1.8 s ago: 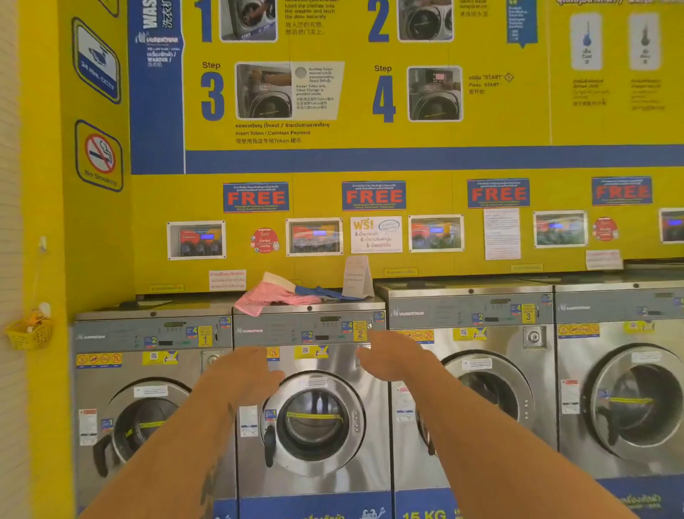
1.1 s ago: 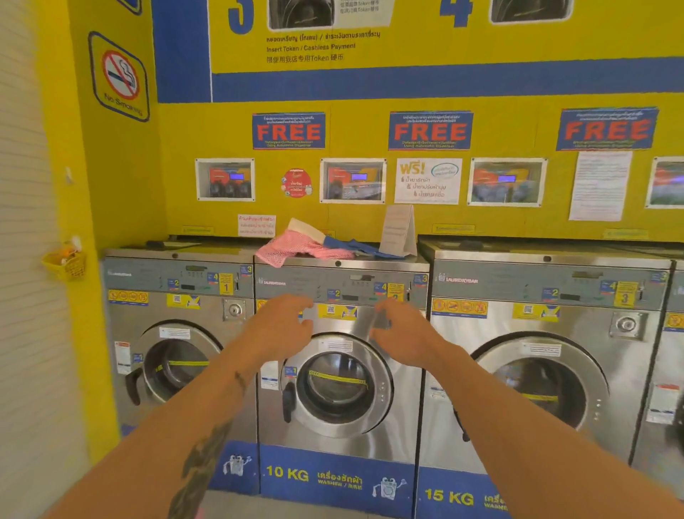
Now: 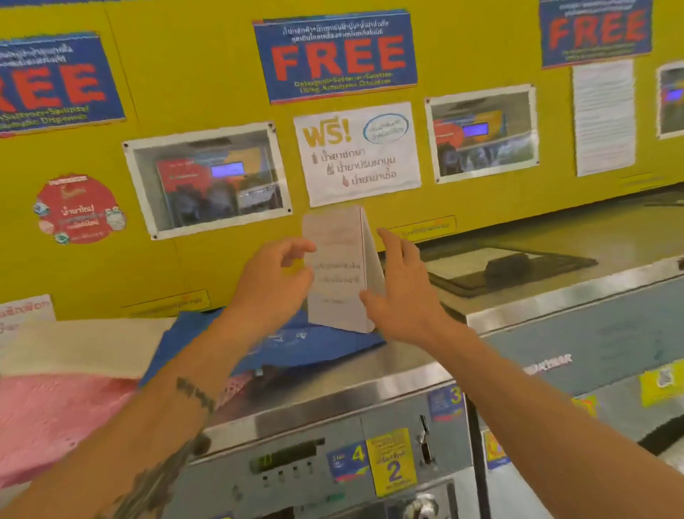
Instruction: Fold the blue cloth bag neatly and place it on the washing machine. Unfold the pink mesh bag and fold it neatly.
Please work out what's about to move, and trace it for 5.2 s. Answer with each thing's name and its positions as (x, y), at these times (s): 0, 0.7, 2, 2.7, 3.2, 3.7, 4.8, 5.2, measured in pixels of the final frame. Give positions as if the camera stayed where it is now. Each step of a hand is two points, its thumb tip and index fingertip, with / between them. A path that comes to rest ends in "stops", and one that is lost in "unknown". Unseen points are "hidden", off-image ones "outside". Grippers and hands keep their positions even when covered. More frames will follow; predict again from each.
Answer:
white folded paper sign: (340, 269) (340, 248) (346, 253) stops
blue cloth bag: (273, 345) (273, 345) (278, 323) (365, 320) (361, 326) (303, 295) stops
cream cloth bag: (80, 348) (80, 348) (80, 348) (80, 348) (80, 348) (80, 348) (271, 312) (277, 328)
pink mesh bag: (64, 419) (64, 419) (64, 419) (64, 419) (64, 419) (64, 419) (139, 425) (125, 381)
left hand: (305, 267)/(316, 245) (315, 240)/(318, 213) (255, 281)/(278, 280) (306, 304)/(309, 292) (278, 316)/(285, 300) (126, 339)/(145, 317) (145, 332)/(157, 319) (88, 247)/(91, 270)
right hand: (361, 291)/(385, 231) (356, 247)/(368, 202) (311, 302)/(294, 293) (362, 309)/(361, 286) (338, 312)/(334, 295) (176, 365)/(165, 321) (254, 311)/(268, 301) (126, 323)/(125, 317)

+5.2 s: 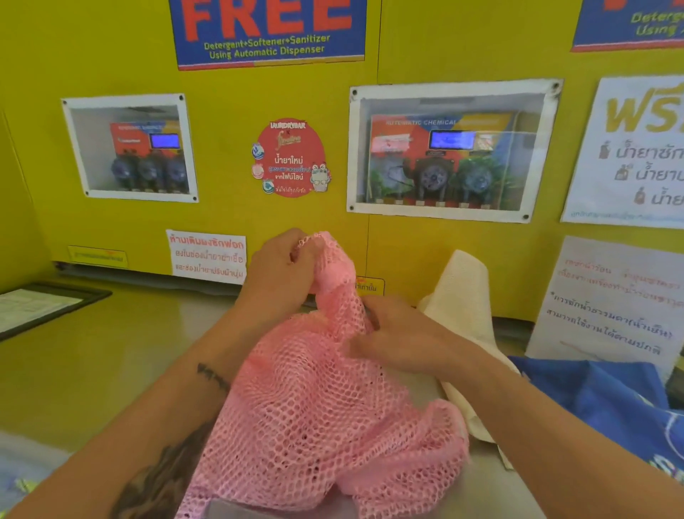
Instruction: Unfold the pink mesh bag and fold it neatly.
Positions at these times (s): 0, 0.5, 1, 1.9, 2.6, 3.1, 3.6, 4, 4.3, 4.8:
pink mesh bag: (321, 401) (255, 393) (246, 381) (398, 298) (254, 292) (75, 236) (1, 315) (23, 332) (88, 344) (53, 337)
left hand: (320, 235)/(314, 260) (299, 290)/(290, 306) (306, 291)/(287, 261) (333, 213)/(314, 166) (216, 140)/(228, 146) (16, 156)/(19, 158) outside (71, 299)/(85, 285) (128, 338)/(135, 319) (64, 316)/(63, 308)
right hand: (342, 345)/(335, 327) (366, 255)/(348, 256) (315, 187)/(313, 202) (367, 180)/(347, 164) (338, 280)/(342, 290) (236, 149)/(235, 153) (148, 268)/(144, 255) (163, 295)/(168, 285) (206, 327)/(213, 315) (164, 281)/(166, 269)

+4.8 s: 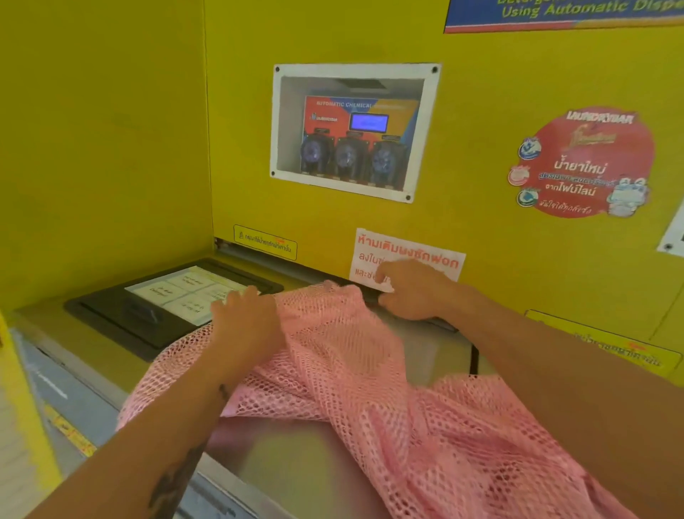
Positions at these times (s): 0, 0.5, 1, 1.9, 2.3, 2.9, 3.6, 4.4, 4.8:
pink mesh bag: (369, 401) (413, 434) (477, 441) (461, 412) (455, 411) (465, 438) (445, 473) (448, 451) (437, 451)
left hand: (273, 322)/(265, 309) (468, 442)/(472, 405) (448, 375)/(453, 362) (380, 414)/(378, 382) (274, 359)/(295, 364) (363, 432)/(350, 430) (415, 412)/(397, 385) (429, 300)/(427, 302) (423, 337)/(430, 313)
right hand: (381, 299)/(375, 281) (530, 404)/(520, 418) (657, 409)/(609, 371) (496, 339)/(473, 306) (523, 341)/(518, 329) (464, 404)/(455, 405) (527, 377)/(514, 380) (510, 353)/(515, 351) (497, 374)/(489, 362)

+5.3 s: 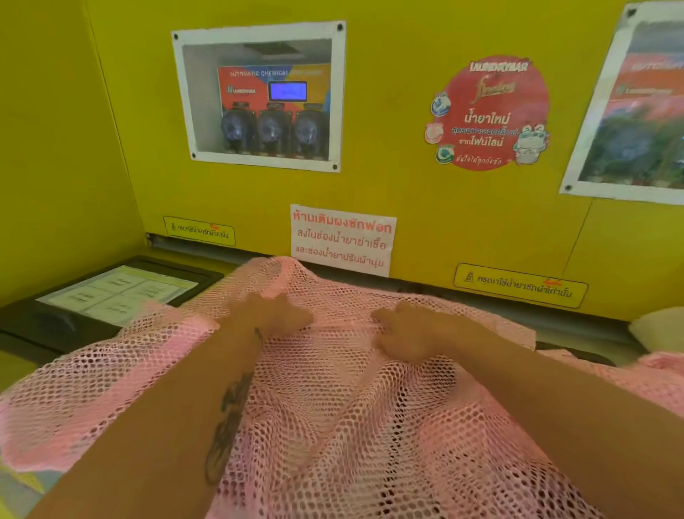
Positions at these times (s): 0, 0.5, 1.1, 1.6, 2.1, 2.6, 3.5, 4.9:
pink mesh bag: (342, 401) (331, 408) (399, 451) (583, 469) outside outside outside (651, 446)
left hand: (315, 315)/(284, 295) (283, 296)/(273, 284) (278, 382)/(257, 368) (570, 406)/(542, 367) outside outside outside (552, 219)/(534, 237)
right hand: (371, 336)/(373, 317) (393, 354)/(390, 323) (477, 361)/(451, 350) (683, 330)/(662, 335) outside outside outside (646, 423)/(573, 376)

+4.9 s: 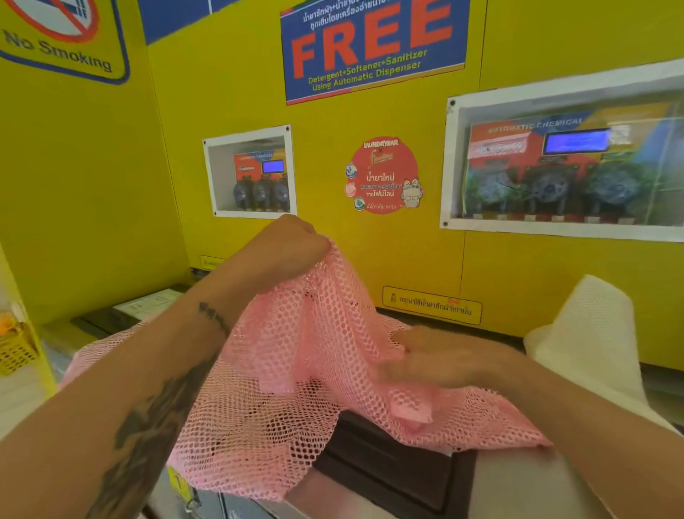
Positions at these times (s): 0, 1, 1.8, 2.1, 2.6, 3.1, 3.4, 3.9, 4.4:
pink mesh bag: (299, 358) (209, 343) (201, 356) (212, 357) (243, 366) (243, 379) (228, 375) (213, 388) (239, 360)
left hand: (320, 245)/(323, 257) (132, 290)/(125, 310) (137, 312)/(151, 311) (185, 315)/(197, 311) (246, 370)/(268, 352) (253, 280)/(256, 293) (249, 292)/(250, 292) (246, 363)/(270, 355) (241, 430)/(278, 387)
right hand: (367, 371)/(386, 358) (279, 241)/(282, 233) (240, 296)/(233, 288) (267, 311)/(263, 308) (346, 369)/(330, 358) (272, 372)/(291, 312) (306, 316)/(288, 319) (343, 360)/(327, 351) (385, 343)/(375, 337)

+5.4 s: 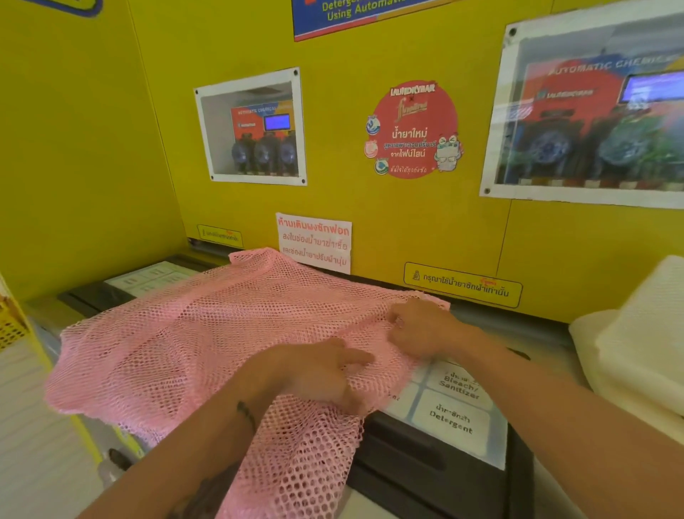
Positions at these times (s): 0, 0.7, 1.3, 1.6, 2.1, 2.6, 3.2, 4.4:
pink mesh bag: (251, 342) (242, 372) (236, 381) (228, 368) (216, 352) (199, 327) (188, 326) (172, 315)
left hand: (364, 410)/(372, 352) outside/(368, 421) (356, 480)/(339, 419) (293, 444)/(316, 392) (195, 423)/(222, 370) (96, 297)/(116, 280) (115, 296)/(132, 267) (182, 304)/(187, 277)
right hand: (390, 330)/(387, 326) (424, 360)/(393, 353) (401, 336)/(399, 339) (400, 321)/(396, 331) (370, 297)/(353, 292) (274, 227)/(270, 230) (221, 260)/(221, 258) (235, 284)/(241, 271)

